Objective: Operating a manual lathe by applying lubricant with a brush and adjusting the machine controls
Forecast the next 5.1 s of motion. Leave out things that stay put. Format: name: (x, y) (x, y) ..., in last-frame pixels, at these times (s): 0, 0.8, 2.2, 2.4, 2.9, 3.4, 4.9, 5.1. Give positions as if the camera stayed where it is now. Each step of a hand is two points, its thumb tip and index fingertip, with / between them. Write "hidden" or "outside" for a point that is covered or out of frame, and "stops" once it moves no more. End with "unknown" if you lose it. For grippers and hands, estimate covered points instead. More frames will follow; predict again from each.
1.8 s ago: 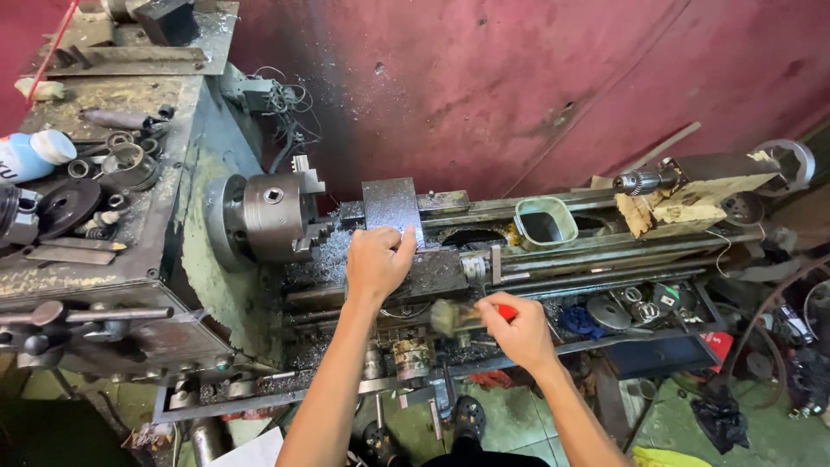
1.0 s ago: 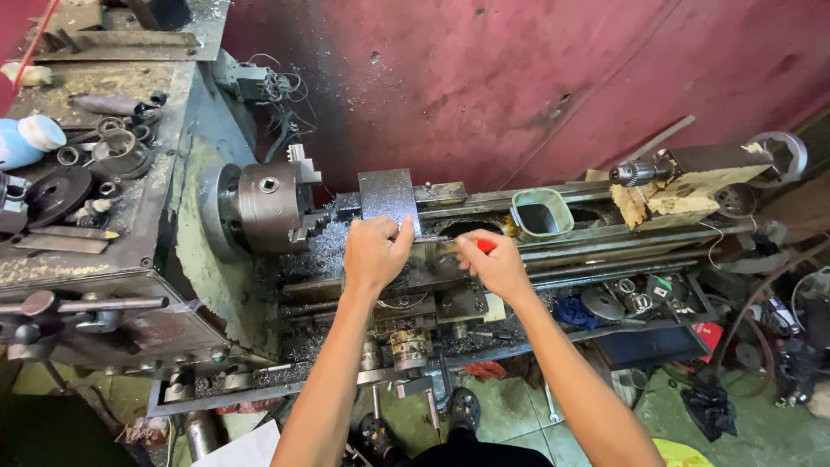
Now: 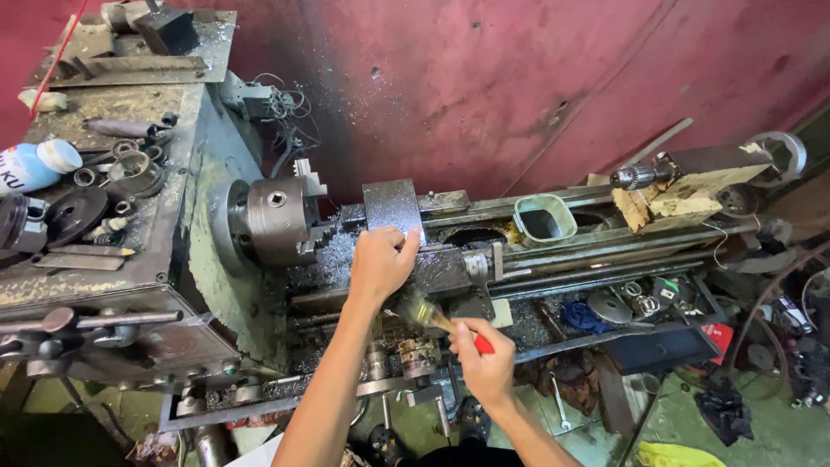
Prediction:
paintbrush with red-tipped wooden handle: (446, 324) (416, 355) (414, 365) (388, 370) (380, 363) (395, 369) (389, 356) (388, 355)
left hand: (416, 230)/(391, 263) (412, 231)/(391, 261) (414, 232)/(400, 262) (414, 233)/(398, 263) (416, 234)/(401, 264) (416, 231)/(389, 261) (334, 350)/(333, 320) (387, 393)/(351, 385)
right hand: (460, 329)/(453, 324) (413, 355)/(412, 360) (406, 360)/(410, 367) (378, 369)/(388, 371) (377, 368)/(377, 356) (385, 372)/(387, 366) (373, 364)/(382, 367) (372, 367)/(382, 372)

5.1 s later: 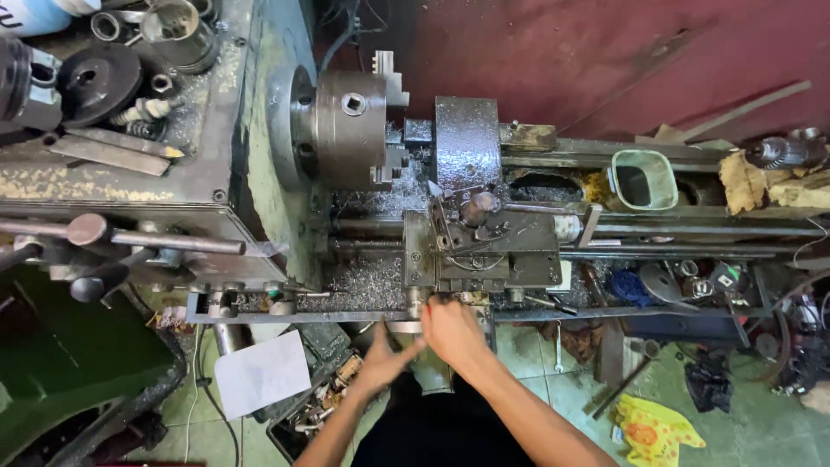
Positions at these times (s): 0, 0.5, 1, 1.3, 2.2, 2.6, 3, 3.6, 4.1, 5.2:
paintbrush with red-tipped wooden handle: (436, 305) (430, 306) (425, 303) (420, 307) (409, 314) (417, 308) (387, 317) (410, 312) (417, 315) (393, 320)
left hand: (428, 341)/(384, 320) (429, 332)/(387, 321) (416, 204)/(405, 148) (406, 182)/(383, 101) (408, 172)/(380, 102) stops
right hand: (419, 315)/(427, 320) (420, 318)/(428, 324) (419, 317)/(431, 327) (410, 319)/(420, 327) (399, 327)/(400, 331) (412, 313)/(415, 320) (385, 332)/(385, 331) (406, 322)/(408, 321) (420, 338)/(412, 326) (391, 331)/(389, 323)

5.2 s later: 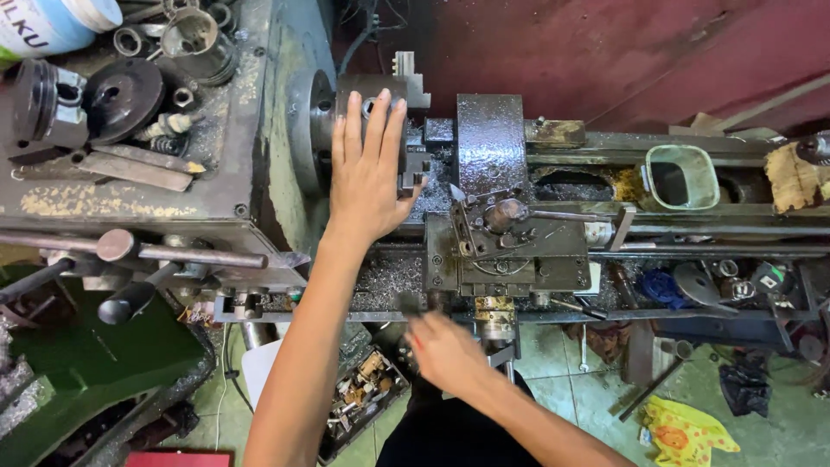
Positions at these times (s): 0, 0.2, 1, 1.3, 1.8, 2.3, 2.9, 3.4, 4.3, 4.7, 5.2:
paintbrush with red-tipped wooden handle: (414, 324) (442, 302) (414, 275) (410, 295) (404, 263) (395, 261) (384, 271) (367, 291) (365, 287) (364, 286) (390, 266)
left hand: (426, 177)/(400, 104) (424, 179)/(399, 105) (422, 185)/(401, 106) (422, 184)/(401, 105) (423, 185)/(401, 105) (423, 186)/(401, 104) (424, 188)/(400, 107) (425, 188)/(402, 107) (425, 188)/(401, 106) (409, 200)/(401, 108) (404, 203)/(399, 109)
right hand: (411, 336)/(410, 327) (441, 310)/(440, 286) (414, 295)/(412, 289) (400, 318)/(400, 313) (401, 288)/(403, 269) (393, 277)/(395, 266) (383, 294)/(383, 283) (368, 310)/(364, 302) (364, 295)/(356, 279) (368, 299)/(362, 286) (381, 291)/(383, 277)

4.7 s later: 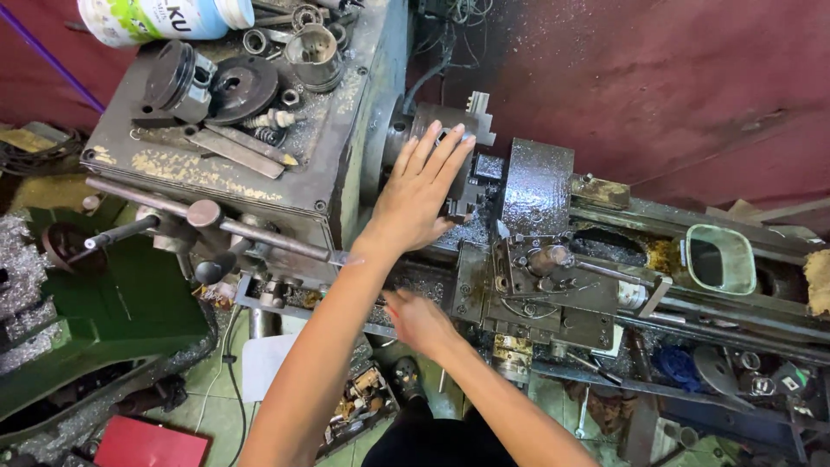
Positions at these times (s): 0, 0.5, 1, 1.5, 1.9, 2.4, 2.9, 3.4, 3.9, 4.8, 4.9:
paintbrush with red-tipped wooden handle: (388, 298) (416, 285) (419, 290) (420, 284) (417, 283) (408, 288) (404, 301) (413, 290) (406, 286) (404, 301) (393, 290)
right hand: (389, 312)/(385, 298) (402, 306)/(407, 293) (407, 329)/(424, 297) (412, 310)/(423, 291) (406, 307)/(425, 291) (410, 311)/(412, 300) (396, 325)/(407, 315) (413, 338)/(411, 305) (395, 325)/(402, 286) (409, 332)/(410, 322) (380, 313)/(389, 295)

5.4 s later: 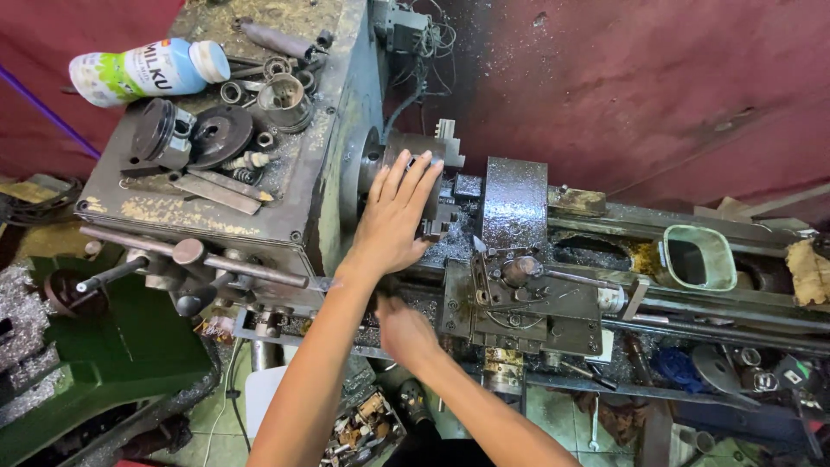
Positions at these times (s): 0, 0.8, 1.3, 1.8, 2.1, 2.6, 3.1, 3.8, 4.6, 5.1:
paintbrush with red-tipped wooden handle: (385, 300) (398, 317) (410, 312) (409, 305) (403, 294) (393, 290) (416, 287) (402, 288) (591, 376) (612, 368)
left hand: (422, 247)/(438, 165) (424, 246)/(435, 168) (426, 247)/(436, 168) (423, 245)/(435, 170) (425, 248)/(436, 167) (425, 248)/(436, 168) (422, 248)/(436, 169) (432, 244)/(435, 169) (442, 244)/(441, 167) (585, 304)/(582, 280)
right hand: (382, 319)/(382, 304) (402, 348)/(395, 321) (406, 340)/(406, 312) (409, 318)/(407, 295) (399, 303)/(402, 291) (392, 297)/(394, 284) (416, 294)/(415, 274) (402, 294)/(397, 283) (607, 381)/(591, 377) (632, 374)/(614, 363)

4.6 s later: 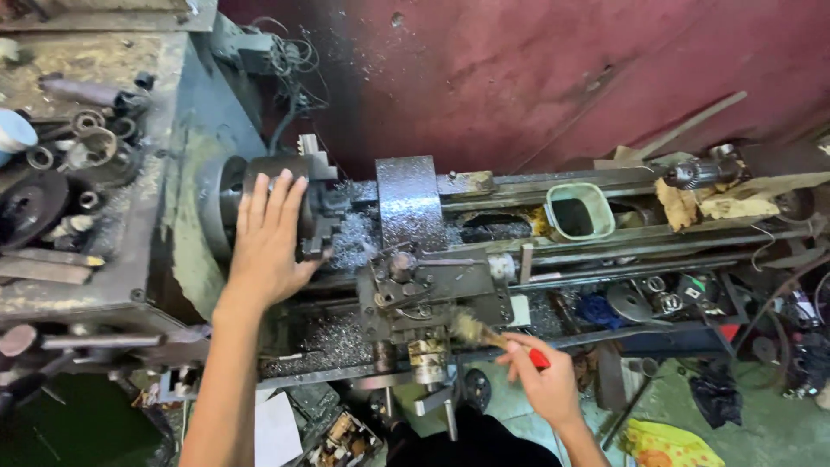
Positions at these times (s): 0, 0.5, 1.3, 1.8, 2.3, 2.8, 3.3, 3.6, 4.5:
paintbrush with red-tipped wooden handle: (499, 342) (518, 329) (554, 323) (557, 322) (551, 319) (558, 325) (536, 330) (497, 328) (528, 316)
left hand: (327, 256)/(300, 182) (456, 281)/(457, 259) (471, 270)/(454, 264) stops
right hand: (511, 344)/(501, 343) (533, 330)/(521, 324) (568, 329)/(556, 321) (568, 326)/(556, 318) (562, 325)/(551, 316) (567, 328)/(559, 322) (547, 331)/(536, 325) (508, 334)/(498, 323) (535, 318)/(522, 314)

